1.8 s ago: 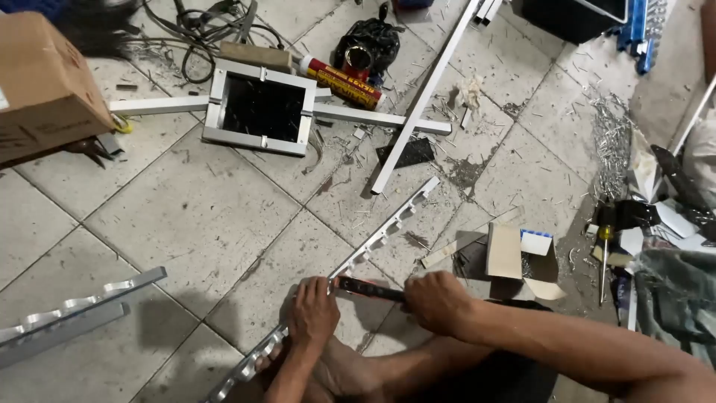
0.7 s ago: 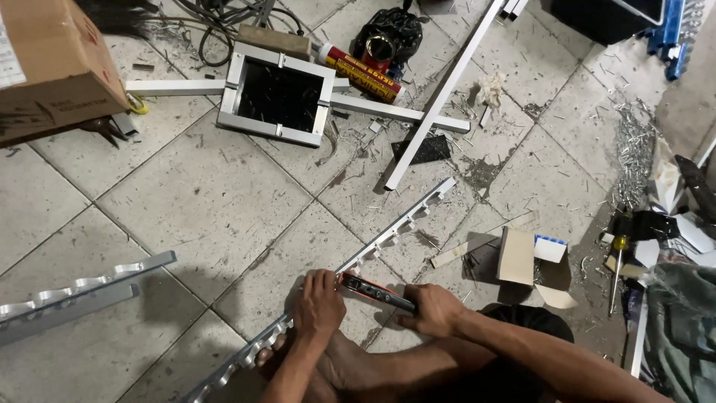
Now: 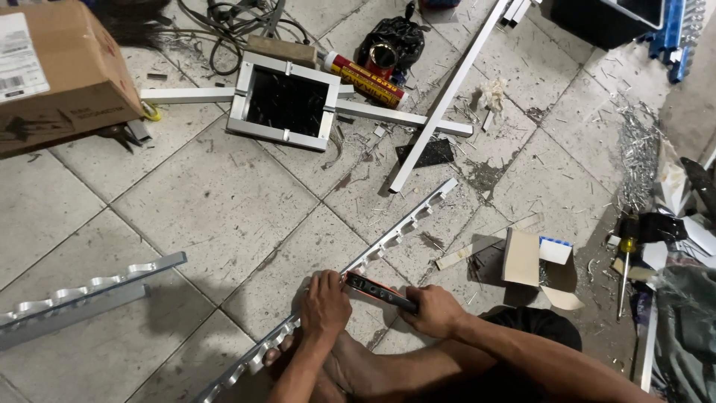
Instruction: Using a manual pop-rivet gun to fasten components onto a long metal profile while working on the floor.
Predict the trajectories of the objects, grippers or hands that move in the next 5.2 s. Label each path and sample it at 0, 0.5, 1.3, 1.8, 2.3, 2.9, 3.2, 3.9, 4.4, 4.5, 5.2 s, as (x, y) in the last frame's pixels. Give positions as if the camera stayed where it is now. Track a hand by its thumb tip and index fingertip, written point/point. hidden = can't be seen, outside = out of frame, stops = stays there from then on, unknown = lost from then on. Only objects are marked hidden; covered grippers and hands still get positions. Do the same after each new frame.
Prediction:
orange and black pop-rivet gun: (388, 296) (389, 287) (389, 295) (390, 296) (388, 291) (439, 270) (475, 274) (493, 290) (368, 324) (374, 330) (349, 361)
long aluminium profile with wavy clips: (343, 273) (343, 271) (340, 274) (340, 276) (339, 280) (345, 277) (344, 277) (357, 300) stops
left hand: (338, 290)/(339, 283) (338, 285)/(338, 280) (333, 288)/(334, 281) (335, 288)/(334, 280) (342, 282)/(335, 276) (342, 284)/(338, 273) (344, 281)/(337, 278) (384, 331)/(375, 308) (382, 358)/(372, 355) (367, 348)/(362, 345) (351, 374)/(348, 350)
right hand: (403, 311)/(412, 312) (416, 303)/(430, 294) (395, 312)/(410, 315) (396, 317)/(413, 316) (395, 309)/(405, 311) (456, 288)/(467, 282) (489, 287)/(514, 267) (532, 287)/(546, 292) (555, 257)/(555, 257) (549, 273)/(546, 267) (556, 260)/(554, 264)

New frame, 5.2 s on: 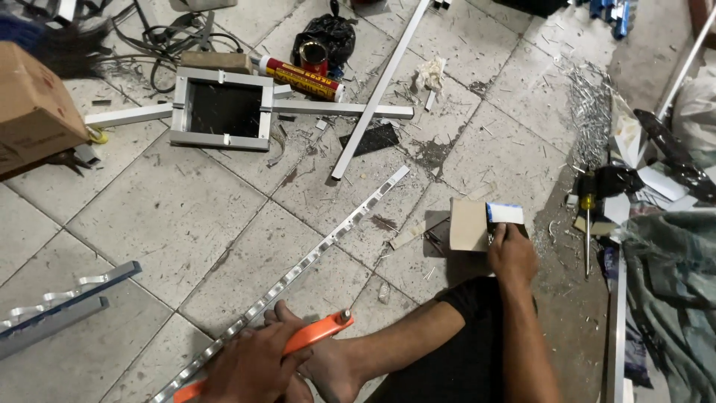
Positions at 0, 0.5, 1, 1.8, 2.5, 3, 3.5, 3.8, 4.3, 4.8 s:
orange and black pop-rivet gun: (300, 339) (295, 341) (288, 336) (292, 319) (328, 290) (356, 270) (351, 271) stops
long aluminium profile with wavy clips: (285, 280) (285, 280) (285, 280) (285, 280) (304, 266) (322, 263) stops
small silver pop rivet: hidden hidden (340, 299) (330, 282) hidden hidden hidden hidden hidden hidden
left hand: (300, 351)/(300, 330) (296, 355)/(297, 327) (284, 355)/(292, 323) (298, 331)/(294, 302) (327, 305)/(328, 271) (319, 271)/(317, 257) stops
right hand: (502, 228)/(504, 232) (333, 306)/(323, 299) (334, 303)/(324, 297) (338, 308)/(328, 271) (320, 324)/(308, 293) (351, 286)/(357, 269) (349, 287)/(357, 274) stops

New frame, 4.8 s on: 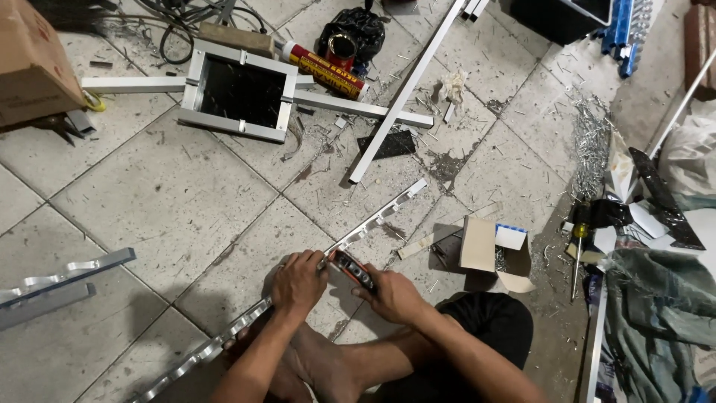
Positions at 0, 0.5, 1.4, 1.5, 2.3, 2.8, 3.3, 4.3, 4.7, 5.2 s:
orange and black pop-rivet gun: (359, 275) (358, 275) (355, 290) (351, 284) (368, 266) (368, 277) (362, 269) (357, 270) (356, 276) (356, 270)
long aluminium profile with wavy clips: (320, 264) (264, 311) (265, 318) (265, 316) (266, 303) (272, 305) (271, 307) (268, 311) stops
left hand: (324, 269)/(321, 263) (326, 270)/(319, 268) (317, 280)/(315, 273) (322, 276)/(317, 274) (318, 270)/(319, 267) (324, 275)/(317, 268) (325, 275)/(317, 268) (313, 271)/(303, 262) (313, 274)/(309, 269) (314, 274)/(308, 269)
right hand: (354, 292)/(363, 281) (353, 295)/(362, 287) (367, 298)/(365, 285) (368, 300)/(364, 281) (385, 285)/(401, 283) (386, 301)/(397, 291) (381, 284)/(386, 256) (377, 289)/(383, 269) (365, 295)/(381, 286) (366, 288)/(381, 290)

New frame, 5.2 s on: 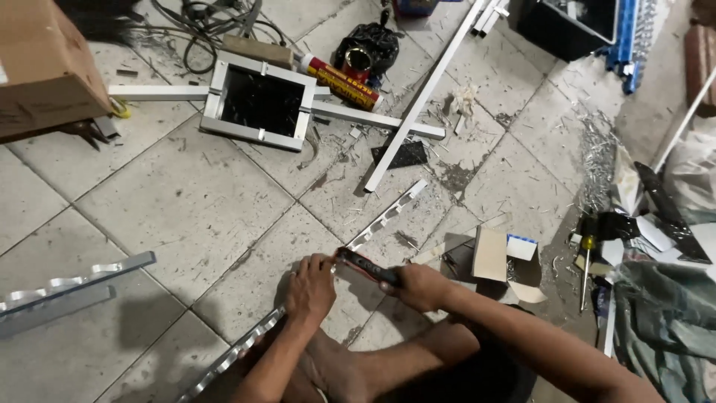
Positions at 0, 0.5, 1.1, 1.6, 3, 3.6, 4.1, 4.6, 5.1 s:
orange and black pop-rivet gun: (375, 270) (376, 278) (377, 272) (378, 273) (379, 280) (387, 283) (375, 278) (377, 271) (483, 274)
long aluminium profile with wavy clips: (282, 310) (284, 312) (284, 310) (285, 307) (283, 305) (282, 307) (279, 305) (279, 305) (321, 272)
left hand: (331, 274)/(325, 270) (330, 275)/(324, 269) (332, 275)/(325, 268) (330, 274)/(323, 269) (318, 276)/(321, 266) (317, 277)/(319, 267) (322, 272)/(320, 267) (322, 271)/(320, 257) (346, 279)/(328, 252)
right hand: (385, 287)/(398, 289) (386, 294)/(399, 281) (385, 289)/(404, 292) (405, 283)/(415, 272) (388, 303)/(404, 302) (396, 301)/(426, 291) (383, 303)/(398, 299) (385, 296)/(394, 299) (510, 267)/(530, 266)

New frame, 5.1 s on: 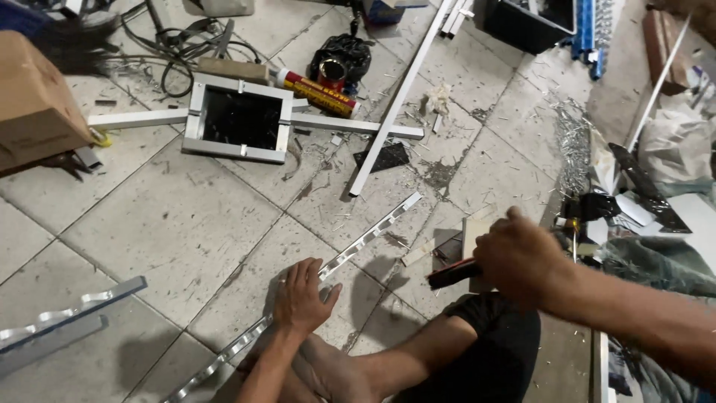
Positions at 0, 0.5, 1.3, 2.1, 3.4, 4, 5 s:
orange and black pop-rivet gun: (468, 269) (365, 309) (339, 360) (320, 351) (312, 358) (313, 356) (370, 325)
long aluminium profile with wavy clips: (313, 280) (356, 296) stops
small silver pop rivet: hidden hidden hidden (372, 325) hidden (362, 326) (414, 273)
left hand: (339, 285)/(320, 260) (395, 334)/(395, 310) (349, 380)/(350, 352) (324, 368)/(318, 346) (320, 368)/(316, 359) (322, 367)/(321, 347) (378, 338)/(371, 306)
right hand: (493, 260)/(511, 257) (495, 251)/(495, 233) (502, 254)/(501, 248) (374, 317)/(375, 308) (364, 330)/(366, 326) (374, 319)/(378, 315) outside/(321, 385)

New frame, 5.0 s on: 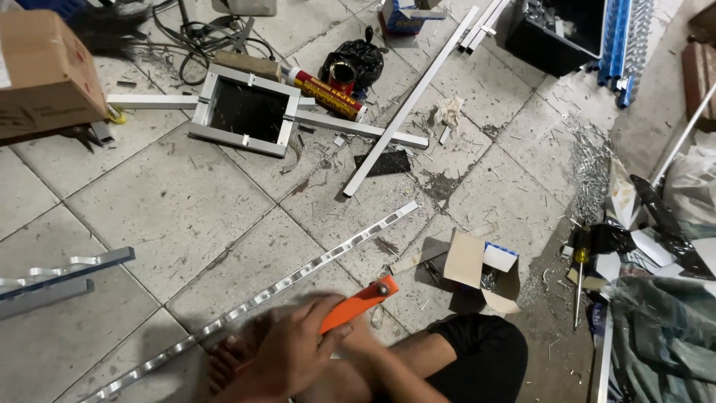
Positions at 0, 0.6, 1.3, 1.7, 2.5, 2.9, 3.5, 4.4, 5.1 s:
orange and black pop-rivet gun: (336, 317) (338, 327) (366, 302) (367, 293) (343, 297) (347, 297) (357, 284) (348, 300) (345, 295)
long aluminium profile with wavy clips: (264, 296) (264, 296) (246, 327) (251, 333) (247, 336) (257, 329) (261, 320) (250, 327) (257, 326)
small silver pop rivet: (386, 270) (342, 283) hidden hidden hidden hidden hidden hidden hidden
left hand: (341, 330)/(340, 298) (326, 328)/(324, 294) (260, 335)/(245, 319) (311, 297)/(305, 285) (304, 300)/(302, 293) (311, 301)/(310, 291) (315, 292)/(311, 288) (299, 297)/(304, 287) (303, 296)/(304, 287)
right hand: (291, 402)/(289, 377) (322, 350)/(321, 317) (362, 316)/(360, 298) (357, 318)/(376, 299) (340, 315)/(351, 299) (356, 318)/(354, 288) (371, 302)/(391, 293) (361, 323)/(381, 320) (357, 314)/(378, 317)

